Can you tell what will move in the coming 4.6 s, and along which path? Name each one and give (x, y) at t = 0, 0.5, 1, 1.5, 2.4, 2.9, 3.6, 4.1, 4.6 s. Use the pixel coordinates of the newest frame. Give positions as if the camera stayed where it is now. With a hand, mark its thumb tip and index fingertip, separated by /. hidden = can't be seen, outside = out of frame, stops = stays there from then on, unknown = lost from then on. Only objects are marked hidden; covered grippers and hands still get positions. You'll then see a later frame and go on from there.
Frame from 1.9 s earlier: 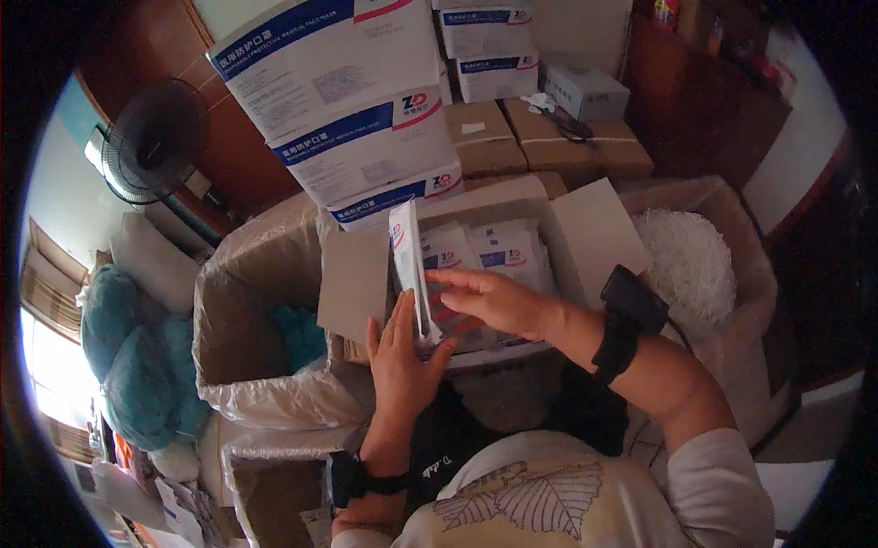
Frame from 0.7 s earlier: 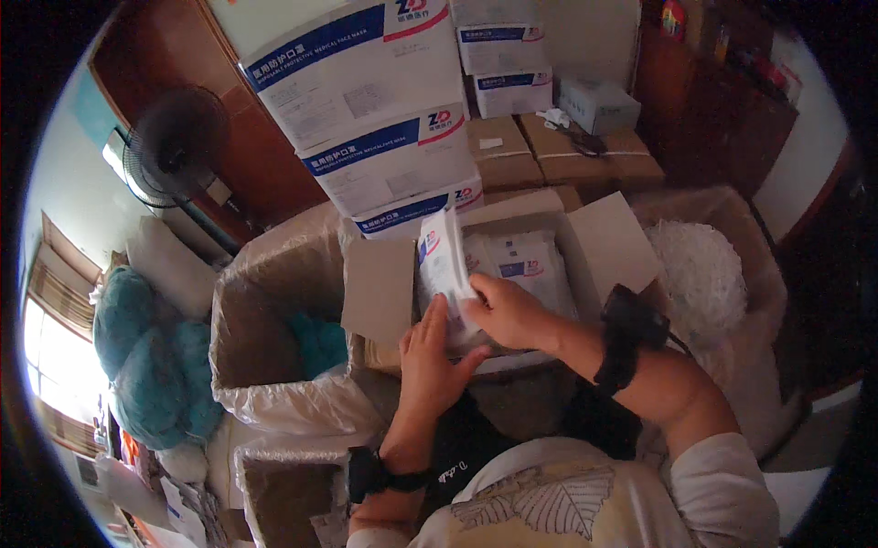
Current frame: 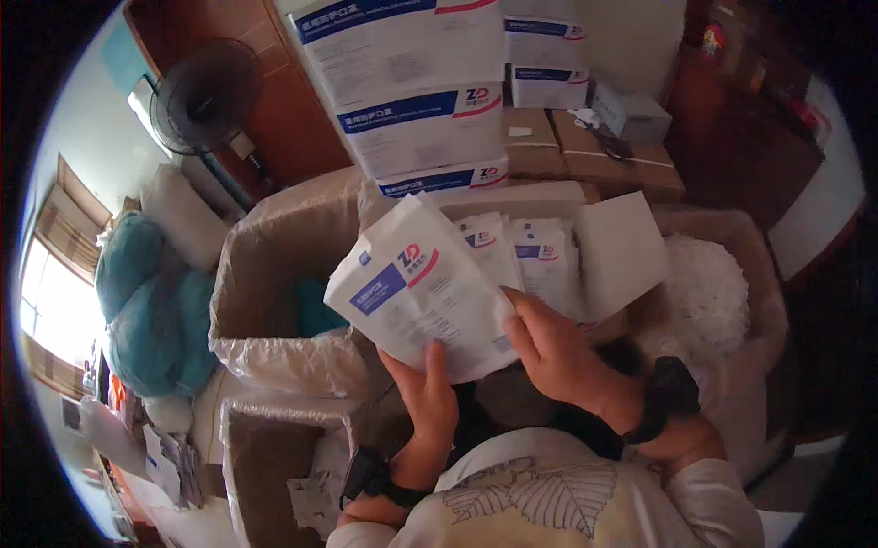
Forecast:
stack of white mask packets: (420, 292) (461, 422) (457, 451) (445, 465) (444, 432) (432, 429) (454, 429) (457, 436) (428, 404)
bunch of teal face masks with white straps: hidden hidden hidden hidden hidden (444, 423) (474, 420) (461, 412) (405, 388)
left hand: (430, 346)/(393, 323) (450, 410)/(443, 378) (452, 429)/(454, 421) (455, 429)/(456, 431) (447, 412)/(444, 407) (430, 402)/(428, 399) (449, 389)/(441, 392) (438, 386)/(438, 394) (358, 376)/(360, 380)
right hand: (511, 321)/(506, 293) (497, 398)/(493, 387) (470, 420)/(483, 404) (472, 432)/(477, 426) (467, 417)/(473, 404) (473, 450)/(476, 447) (479, 403)/(473, 388) (510, 436)/(492, 426) (554, 389)/(547, 379)

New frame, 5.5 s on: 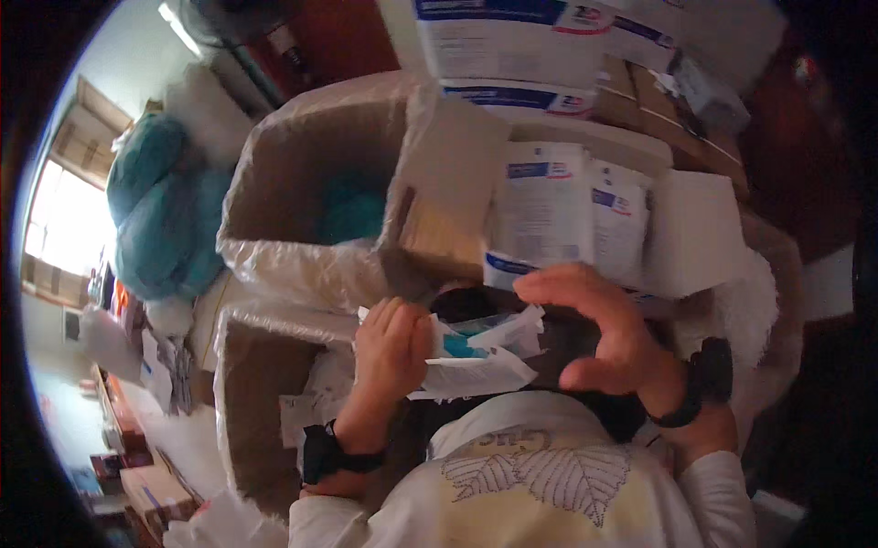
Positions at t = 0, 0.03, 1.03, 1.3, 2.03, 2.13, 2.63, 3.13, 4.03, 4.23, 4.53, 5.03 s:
stack of white mask packets: (460, 360) (473, 357) (527, 374) (529, 372) (536, 367) (518, 379) (514, 402) (502, 404) (496, 402) (494, 393) (494, 392) (482, 402)
bunch of teal face masks with white straps: (462, 344) (477, 342) (550, 357) (539, 347) (673, 287) (723, 241) (633, 402) (579, 406) (594, 415) (584, 416) (569, 408) (545, 398)
left hand: (419, 316)/(417, 317) (434, 315)/(431, 314) (519, 326)/(514, 326) (513, 329)/(507, 329) (498, 322)/(494, 324) (486, 328)/(483, 327) (482, 351)/(479, 346) (474, 360)/(473, 355) (471, 353)/(470, 348) (468, 352)/(465, 347) (473, 362)/(471, 358) (471, 366)/(470, 362)
right hand: (569, 360)/(537, 290) (571, 376)/(546, 296) (575, 380)/(583, 367) (558, 360)/(569, 352) (696, 298)/(695, 272) (760, 270)/(745, 240) (607, 363)/(608, 347) (535, 370)/(537, 358) (554, 373)/(550, 365) (534, 373)/(531, 366) (525, 364)/(519, 355) (502, 391)/(493, 386)

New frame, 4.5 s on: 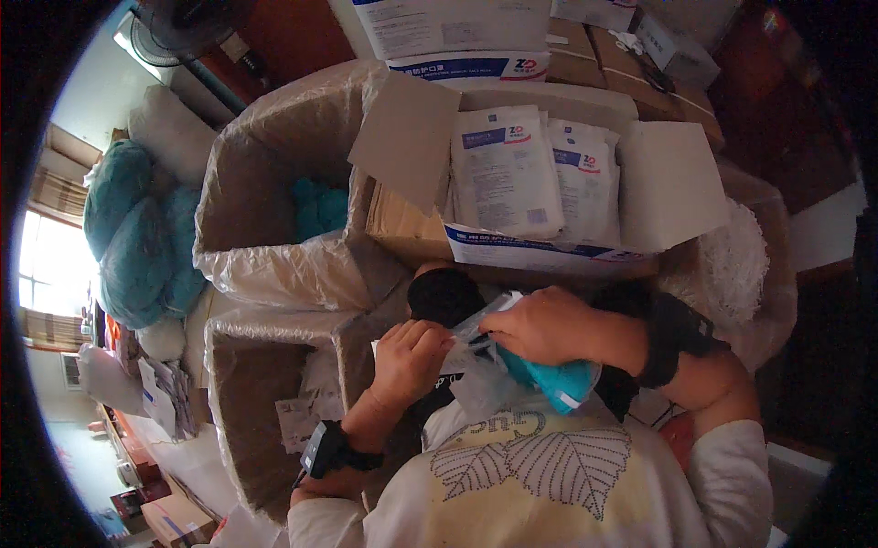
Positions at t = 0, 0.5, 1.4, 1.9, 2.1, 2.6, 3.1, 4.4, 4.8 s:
stack of white mask packets: (473, 373) (464, 383) (458, 375) (456, 372) (458, 369) (445, 371) (449, 365) (393, 391) (353, 383)
bunch of teal face masks with white straps: (554, 379) (529, 372) (520, 382) (514, 384) (511, 383) (505, 383) (498, 382) (471, 361) (561, 247)
left hand: (448, 344)/(444, 340) (447, 348)/(445, 344) (444, 364)/(447, 344) (442, 361)/(445, 339) (441, 361)/(439, 341) (441, 357)/(433, 342) (439, 360)/(429, 349) (334, 365)/(333, 373) (291, 391)/(296, 398)
right hand: (501, 339)/(494, 331) (482, 370)/(474, 366) (474, 355)/(476, 347) (470, 351)/(473, 334) (470, 360)/(472, 348) (463, 358)/(461, 347) (465, 366)/(463, 356) (429, 291)/(419, 293) (496, 270)/(480, 269)

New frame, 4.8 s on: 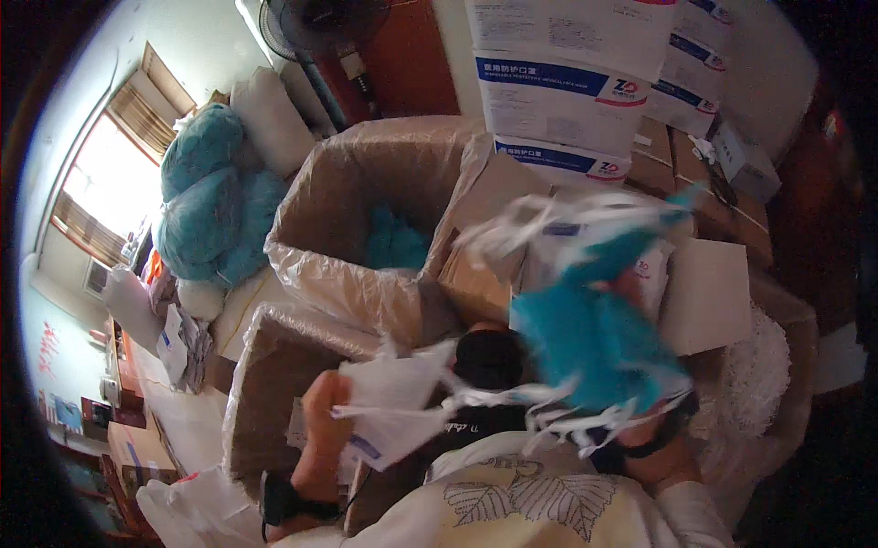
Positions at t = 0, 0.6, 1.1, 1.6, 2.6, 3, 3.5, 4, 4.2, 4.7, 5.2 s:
bunch of teal face masks with white straps: (597, 336) (580, 360) (637, 360) (673, 329) (655, 348) (607, 393) (605, 411) (584, 398) (584, 401) (564, 368) (550, 340)
left hand: (335, 389)/(336, 397) (386, 357)/(379, 320) (564, 387)/(565, 391) (536, 377)/(550, 382) (502, 411)/(495, 424) (553, 373)/(574, 339) (547, 350)/(565, 343) (556, 376)/(571, 359) (563, 393)/(575, 368) (504, 332)/(528, 327) (514, 343)/(529, 319)
right hand: (543, 341)/(530, 338) (607, 324)/(599, 322) (672, 334)/(671, 327) (716, 305)/(710, 303) (690, 321)/(684, 318) (635, 352)/(631, 344) (675, 366)/(661, 354) (600, 368)/(601, 353) (597, 368)/(597, 355) (617, 381)/(625, 363) (651, 382)/(653, 381)

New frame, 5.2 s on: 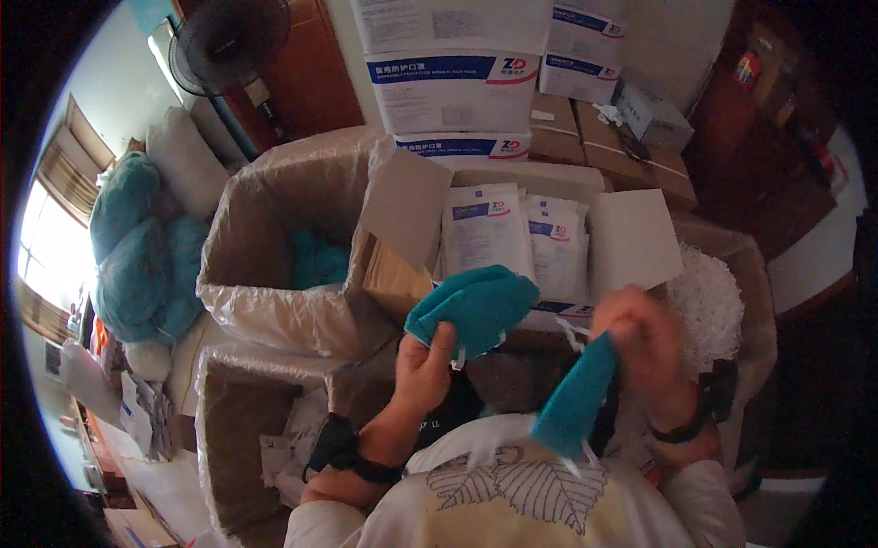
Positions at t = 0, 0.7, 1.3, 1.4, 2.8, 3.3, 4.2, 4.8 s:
bunch of teal face masks with white straps: (477, 312) (485, 335) (489, 334) (488, 335) (546, 126) (615, 53) (604, 62) (589, 114)
left hand: (444, 326)/(455, 301) (472, 343)/(475, 311) (486, 362)/(485, 324) (487, 363)/(487, 324) (530, 354)/(547, 272) (545, 310)/(572, 297) (512, 309)/(551, 170) (542, 327)/(552, 335)
right hand: (590, 327)/(593, 327) (506, 295)/(522, 283) (538, 303)/(545, 289) (538, 302)/(545, 289) (626, 127)/(595, 134) (717, 58)/(677, 59) (715, 69)/(658, 90) (638, 108)/(619, 118)

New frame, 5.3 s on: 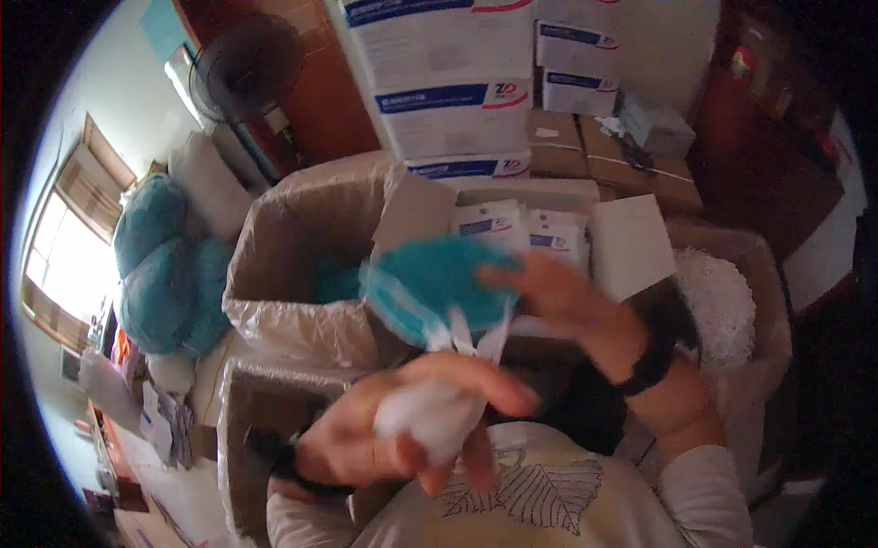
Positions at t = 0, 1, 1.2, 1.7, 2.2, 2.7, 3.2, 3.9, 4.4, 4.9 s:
bunch of teal face masks with white straps: (442, 289) (435, 318) (434, 322) (447, 321) (454, 326) (460, 332) (469, 333) (484, 334) (476, 375) (428, 390)
left hand: (413, 411)/(483, 379) (442, 333)/(456, 339) (448, 332)/(466, 330) (470, 341)/(482, 331) (455, 334)/(476, 333) (467, 347)/(477, 335) (438, 332)/(462, 348) (426, 325)/(450, 335) (452, 397)/(463, 430) (383, 335)/(399, 343)
right hand: (495, 274)/(483, 281) (477, 350)/(483, 368) (475, 354)/(477, 371) (475, 361)/(470, 371) (477, 364)/(472, 364) (474, 376)/(470, 373) (472, 375)/(473, 391) (467, 382)/(466, 390) (513, 449)/(520, 448) (554, 383)/(559, 399)

